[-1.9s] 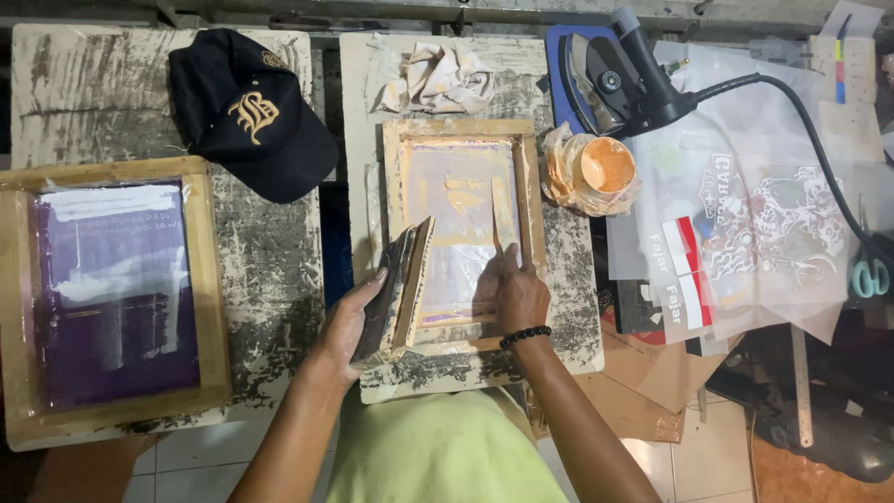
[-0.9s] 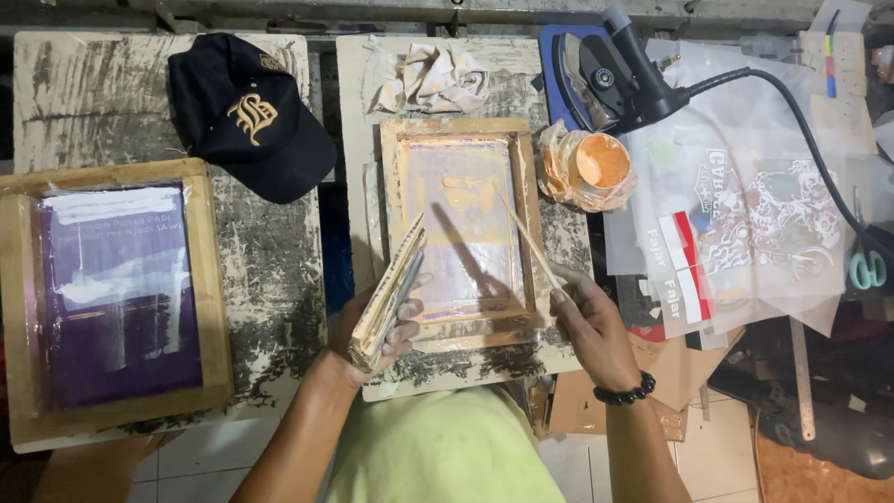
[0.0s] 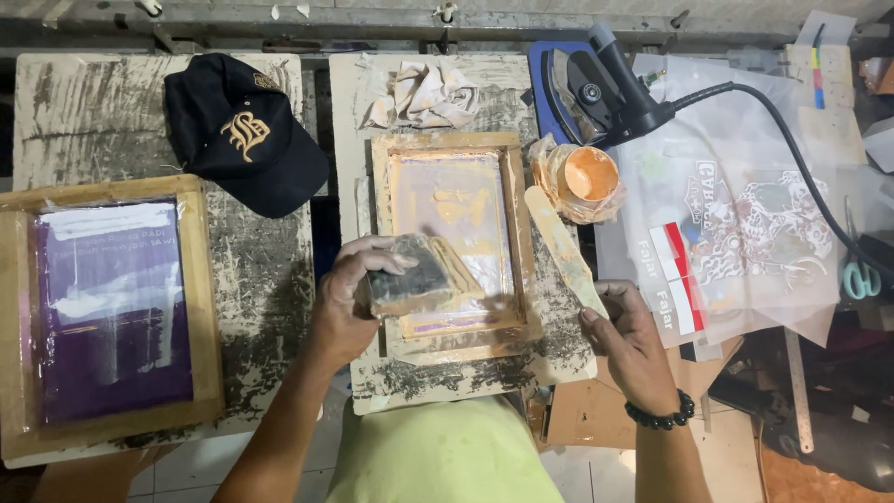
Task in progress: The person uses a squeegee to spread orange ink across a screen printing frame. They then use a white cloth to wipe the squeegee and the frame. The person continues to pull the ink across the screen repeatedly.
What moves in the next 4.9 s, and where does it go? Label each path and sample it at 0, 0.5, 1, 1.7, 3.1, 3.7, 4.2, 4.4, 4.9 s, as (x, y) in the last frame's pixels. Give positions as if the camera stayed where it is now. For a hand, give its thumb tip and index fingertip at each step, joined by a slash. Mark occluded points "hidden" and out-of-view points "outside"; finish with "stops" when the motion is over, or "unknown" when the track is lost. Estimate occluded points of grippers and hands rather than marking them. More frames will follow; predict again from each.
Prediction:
dark squeegee with wooden blade holder: (419, 275) (407, 248) (410, 245) (408, 249) (405, 267) (395, 281) (367, 297) stops
ink-coated flat spatula: (564, 253) (536, 302) (533, 303) (532, 306) (523, 276) (505, 249) (462, 244) (451, 241) (463, 244)
left hand: (409, 299)/(394, 279) (420, 276)/(393, 276) (421, 266)/(395, 268) (416, 266)/(393, 274) (416, 288)/(388, 295) (404, 299)/(377, 310) (371, 314)/(346, 329) (373, 318)/(345, 328) (373, 326)/(342, 327)
right hand: (594, 312)/(592, 290) (578, 315)/(566, 312) (576, 314)/(566, 315) (575, 316)/(565, 316) (558, 292)/(549, 289) (534, 270)/(533, 267) (494, 269)/(489, 277) (481, 269)/(475, 268) (485, 272)/(488, 273)

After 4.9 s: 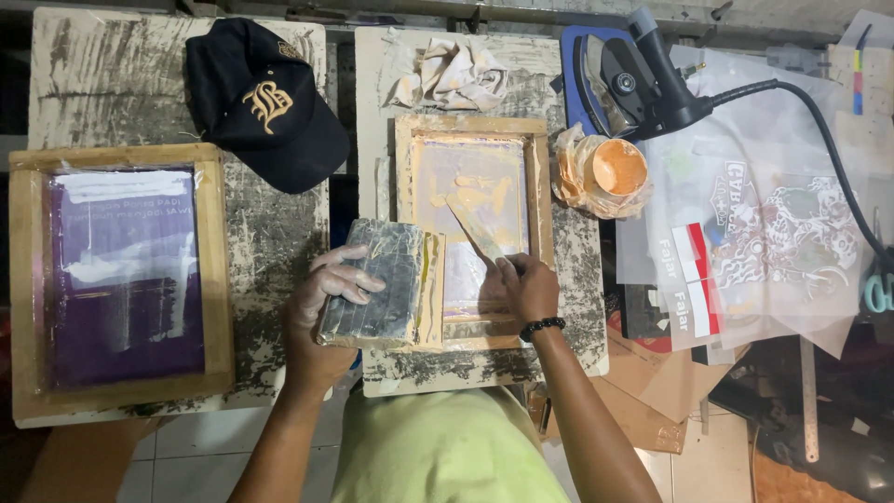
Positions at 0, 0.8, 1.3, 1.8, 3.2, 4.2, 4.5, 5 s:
dark squeegee with wooden blade holder: (384, 284) (401, 269) (409, 269) (414, 279) (387, 292) (410, 290) (473, 275) (510, 258)
ink-coated flat spatula: (478, 233) (527, 320) (525, 309) (527, 266) (456, 211) (587, 229) (632, 219) (641, 187)
left hand: (392, 313)/(360, 312) (400, 286)/(378, 298) (410, 288)/(389, 297) (423, 297)/(395, 305) (380, 305)/(361, 310) (423, 337)/(387, 306) (477, 327)/(451, 287) (509, 286)/(489, 264)
right hand: (499, 263)/(501, 265) (565, 335)/(555, 330) (562, 322)/(551, 317) (556, 288)/(553, 283) (481, 232)/(482, 241) (604, 291)/(603, 264) (646, 273)/(647, 252) (654, 213)/(645, 208)

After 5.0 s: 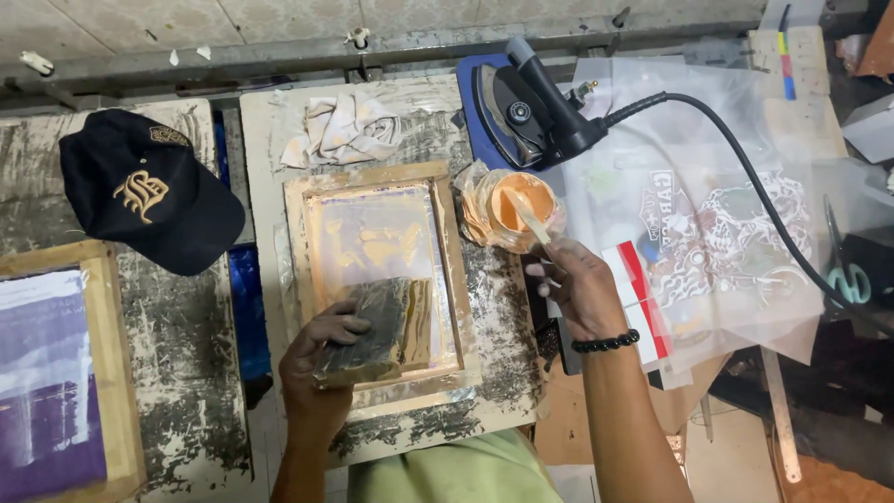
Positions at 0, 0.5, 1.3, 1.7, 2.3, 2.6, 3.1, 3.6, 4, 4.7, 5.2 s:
dark squeegee with wooden blade holder: (377, 331) (354, 325) (393, 325) (404, 320) (434, 321) (449, 330) (457, 340) (460, 342) (451, 343) (444, 339) (434, 339)
ink-coated flat spatula: (534, 224) (524, 242) stops
stained white cloth: (345, 131) (345, 131) (345, 131) (345, 131) (351, 126) (350, 134) (339, 120) (293, 113) (265, 77) outside (69, 460)
left hand: (380, 361)/(351, 343) (365, 344)/(338, 332) (357, 362)/(334, 332) (307, 323)/(288, 298) (351, 139)/(317, 108) (340, 142)/(330, 136) (299, 94)/(292, 67) (228, 40)/(242, 82) outside/(207, 25) outside (37, 411)/(9, 442)
right hand: (552, 249)/(544, 245) (588, 301)/(641, 272) (401, 363)/(413, 330) (405, 359)/(420, 335) (437, 356)/(451, 323) (455, 361)/(475, 329) (464, 366)/(476, 350) (470, 370)/(473, 358) (461, 370)/(474, 353) (458, 365)/(472, 343) (447, 361)/(455, 354)

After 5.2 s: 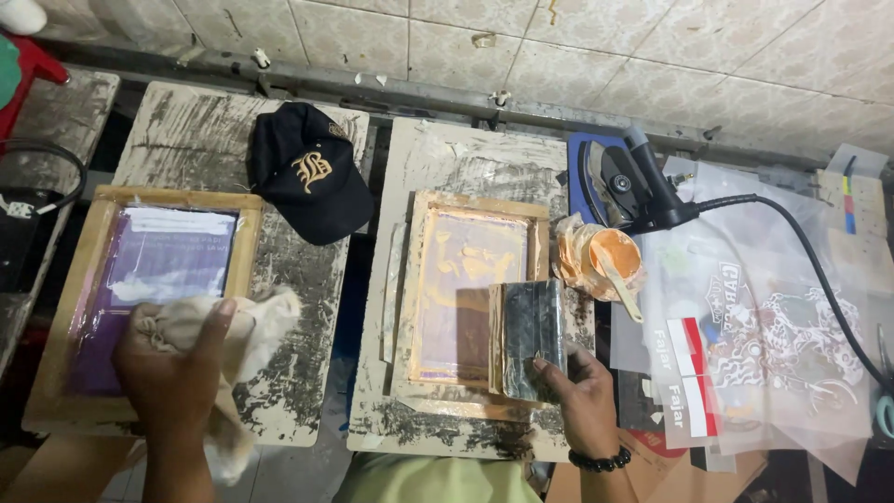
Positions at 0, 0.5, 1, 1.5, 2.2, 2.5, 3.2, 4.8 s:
dark squeegee with wooden blade holder: (528, 341) (518, 347) (511, 347) (515, 337) (508, 339) (502, 340) (499, 338) (509, 342)
stained white cloth: (230, 349) (256, 315) (273, 311) (315, 346) (320, 343) (308, 336) (297, 227) (490, 147)
left hand: (222, 301)/(194, 320) (292, 319)/(287, 300) (313, 308)/(306, 326) (299, 308)/(288, 334) (287, 313)/(291, 307) (273, 302)/(281, 315) (291, 190)/(294, 191) (473, 166)/(480, 148)
right hand: (538, 362)/(544, 360) (532, 368)/(551, 343) (525, 367)/(532, 350) (528, 358)/(532, 350) (519, 359)/(522, 357) (514, 360)/(518, 357) (510, 360)/(515, 354) (521, 363)/(531, 346)

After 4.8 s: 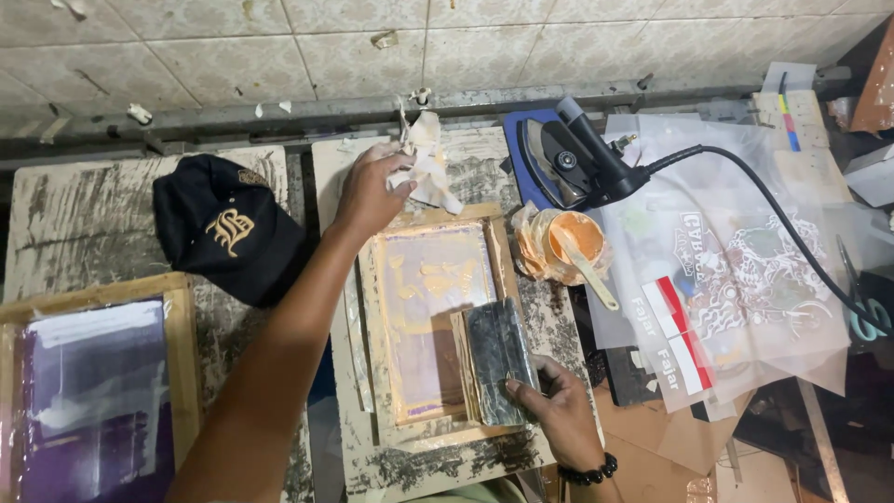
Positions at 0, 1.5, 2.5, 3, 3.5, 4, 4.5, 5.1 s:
dark squeegee with wooden blade holder: (494, 363) (483, 345) (487, 341) (473, 331) (441, 249) (426, 239) (451, 300) (441, 248)
left hand: (412, 184)/(415, 163) (636, 211)/(641, 165) (426, 262)/(440, 259) unknown
right hand: (512, 384)/(518, 360) (495, 357)/(500, 353) (494, 362)/(507, 356) (485, 339)/(494, 333) (475, 253)/(466, 247) (444, 243)/(429, 232) (461, 294)/(442, 280) (459, 261)/(450, 250)

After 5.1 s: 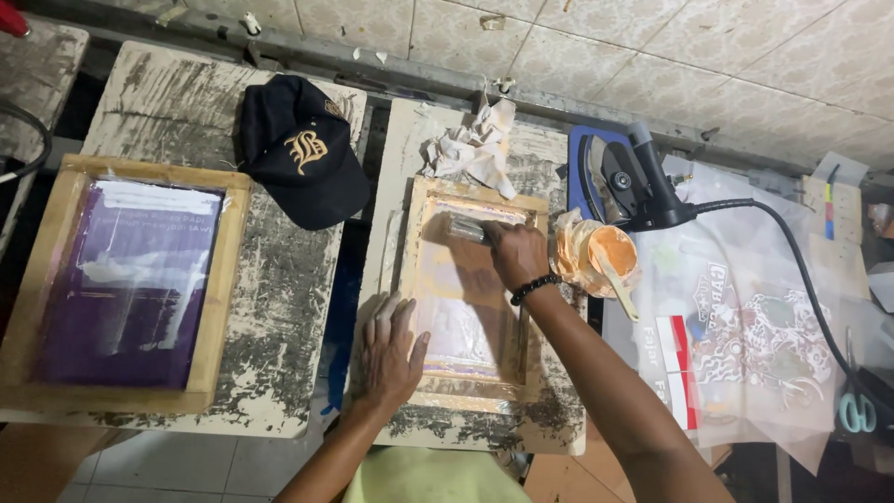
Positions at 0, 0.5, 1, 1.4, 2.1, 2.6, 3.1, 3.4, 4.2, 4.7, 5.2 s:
dark squeegee with wooden blade holder: (478, 232) (468, 261) (478, 238) (463, 269) (460, 248) (466, 262) (464, 221) (453, 276) (471, 238) (475, 264) (475, 230)
right hand: (491, 249)/(485, 236) (474, 266)/(471, 250) (494, 238)/(481, 231) (487, 288)/(475, 271) (477, 270)/(477, 263) (480, 282)/(476, 268) (483, 244)/(481, 236) (481, 302)/(477, 291) (487, 263)/(494, 258) (484, 267)/(480, 255) (499, 236)/(485, 235)

